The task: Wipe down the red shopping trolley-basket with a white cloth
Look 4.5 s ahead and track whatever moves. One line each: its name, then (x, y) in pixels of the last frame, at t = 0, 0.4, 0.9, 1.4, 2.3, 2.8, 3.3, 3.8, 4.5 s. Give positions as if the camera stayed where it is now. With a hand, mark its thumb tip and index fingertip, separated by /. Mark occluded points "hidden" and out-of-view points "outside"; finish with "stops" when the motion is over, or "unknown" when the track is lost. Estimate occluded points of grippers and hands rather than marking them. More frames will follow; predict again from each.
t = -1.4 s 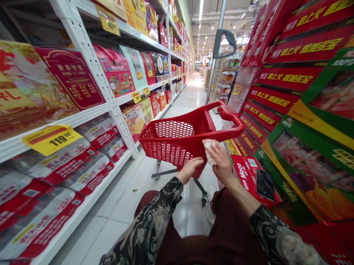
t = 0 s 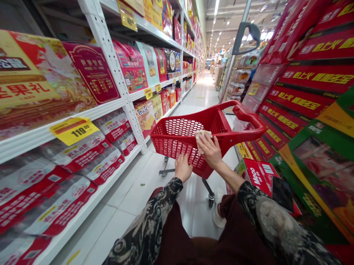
white cloth: (202, 138) (193, 157) (181, 152) (166, 142) (158, 148) (171, 142) (178, 152) (190, 157) (197, 156)
left hand: (190, 165)/(188, 154) (183, 165)/(181, 151) (172, 166)/(170, 152) (163, 164)/(160, 151) (157, 154)/(160, 152) (164, 153)/(165, 151) (170, 164)/(166, 155) (182, 168)/(180, 156) (192, 167)/(191, 154)
right hand: (201, 150)/(196, 145) (193, 164)/(188, 161) (182, 160)/(178, 158) (166, 151)/(162, 148) (162, 154)/(155, 150) (174, 147)/(167, 142) (180, 158)/(175, 154) (190, 165)/(186, 160) (202, 161)/(196, 157)

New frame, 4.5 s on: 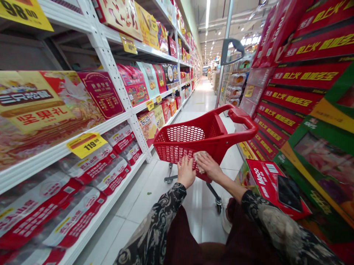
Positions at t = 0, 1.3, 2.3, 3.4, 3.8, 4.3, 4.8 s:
white cloth: (199, 159) (192, 150) (176, 154) (158, 145) (168, 156) (183, 159) (192, 155)
left hand: (194, 170)/(192, 158) (187, 168)/(184, 155) (171, 167)/(168, 155) (158, 168)/(156, 157) (163, 167)/(161, 156) (173, 165)/(171, 152) (184, 163)/(182, 150)
right hand: (203, 164)/(197, 160) (193, 158)/(187, 153) (179, 162)/(174, 158) (160, 154)/(156, 151) (170, 163)/(166, 161) (184, 167)/(181, 164) (192, 163)/(188, 160)

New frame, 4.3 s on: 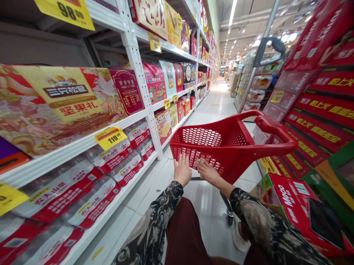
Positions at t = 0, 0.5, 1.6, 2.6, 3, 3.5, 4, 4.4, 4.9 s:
red shopping trolley-basket: (217, 149) (216, 150) (216, 149) (216, 147) (215, 147) (217, 146) (224, 143) (223, 143) (220, 142)
white cloth: (199, 163) (209, 161) (278, 144) (252, 144) (260, 143) (272, 139) (256, 144) (244, 149) (239, 146)
left hand: (189, 170)/(188, 156) (202, 169)/(200, 155) (230, 166)/(230, 150) (228, 163)/(227, 147) (230, 163)/(228, 148) (230, 163)/(228, 148) (258, 151)/(256, 139) (241, 150)/(242, 142) (236, 151)/(239, 142)
right hand: (199, 172)/(196, 168) (209, 169)/(204, 165) (274, 157)/(267, 145) (254, 155)/(247, 145) (255, 155)/(255, 143) (267, 151)/(265, 141) (259, 153)/(259, 138) (264, 152)/(260, 143) (261, 154)/(257, 144)

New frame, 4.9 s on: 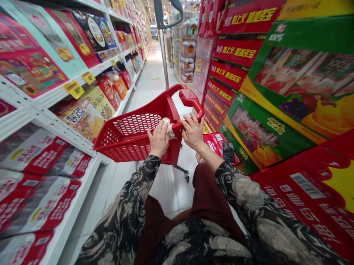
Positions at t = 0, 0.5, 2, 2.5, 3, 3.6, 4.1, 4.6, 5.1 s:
red shopping trolley-basket: (147, 131) (150, 131) (152, 131) (156, 135) (159, 134) stops
white cloth: (168, 127) (173, 126) (165, 132) (166, 134) (162, 136) (150, 143) (147, 142) (155, 139) (136, 148)
left hand: (166, 134)/(167, 124) (170, 133)/(171, 122) (161, 134)/(162, 127) (164, 139)/(166, 130) (161, 143)/(164, 133) (147, 148)/(149, 139) (146, 147)/(147, 139) (152, 146)/(154, 137) (133, 150)/(134, 143)
right hand: (184, 130)/(180, 121) (188, 127)/(183, 120) (190, 128)/(185, 120) (182, 133)/(178, 125) (179, 137)/(174, 129) (175, 139)/(171, 130) stops

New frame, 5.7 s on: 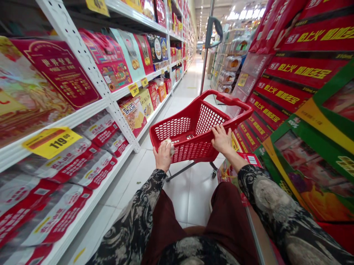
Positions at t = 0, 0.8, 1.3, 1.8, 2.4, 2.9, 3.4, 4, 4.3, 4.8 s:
white cloth: (170, 148) (179, 153) (177, 158) (174, 155) (186, 150) (204, 152) (203, 154) (203, 152) (205, 148) (202, 150)
left hand: (168, 151)/(170, 144) (177, 157)/(181, 150) (173, 162)/(179, 155) (170, 157)/(175, 150) (182, 152)/(184, 144) (199, 149)/(203, 146) (187, 162)/(188, 152) stops
right hand: (214, 138)/(212, 128) (202, 146)/(199, 135) (201, 151)/(196, 142) (207, 151)/(202, 145) (210, 151)/(206, 143) (206, 153)/(203, 144) (199, 163)/(195, 158) (200, 161)/(195, 156) (203, 158)/(198, 151) (201, 160)/(196, 155)

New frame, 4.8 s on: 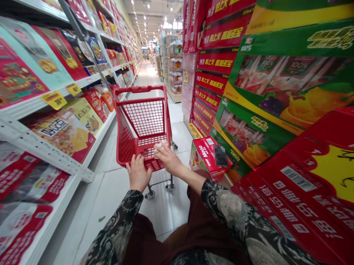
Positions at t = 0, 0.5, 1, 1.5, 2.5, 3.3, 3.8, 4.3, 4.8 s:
white cloth: (160, 147) (165, 137) (163, 132) (160, 148) (157, 151) (143, 159) (142, 172) (138, 174) (146, 170)
left hand: (148, 166)/(145, 157) (149, 166)/(147, 158) (148, 169)/(145, 159) (150, 170)/(146, 160) (132, 177)/(130, 162) (128, 179)/(127, 161) (119, 182)/(127, 162) (121, 188)/(125, 166) (131, 181)/(132, 164)
right hand: (162, 158)/(155, 154) (168, 148)/(160, 144) (163, 140)/(158, 134) (158, 161)/(153, 152) (160, 158)/(154, 153) (147, 168)/(138, 165) (147, 184)/(140, 182) (142, 183)/(135, 182) (151, 179)/(144, 178)

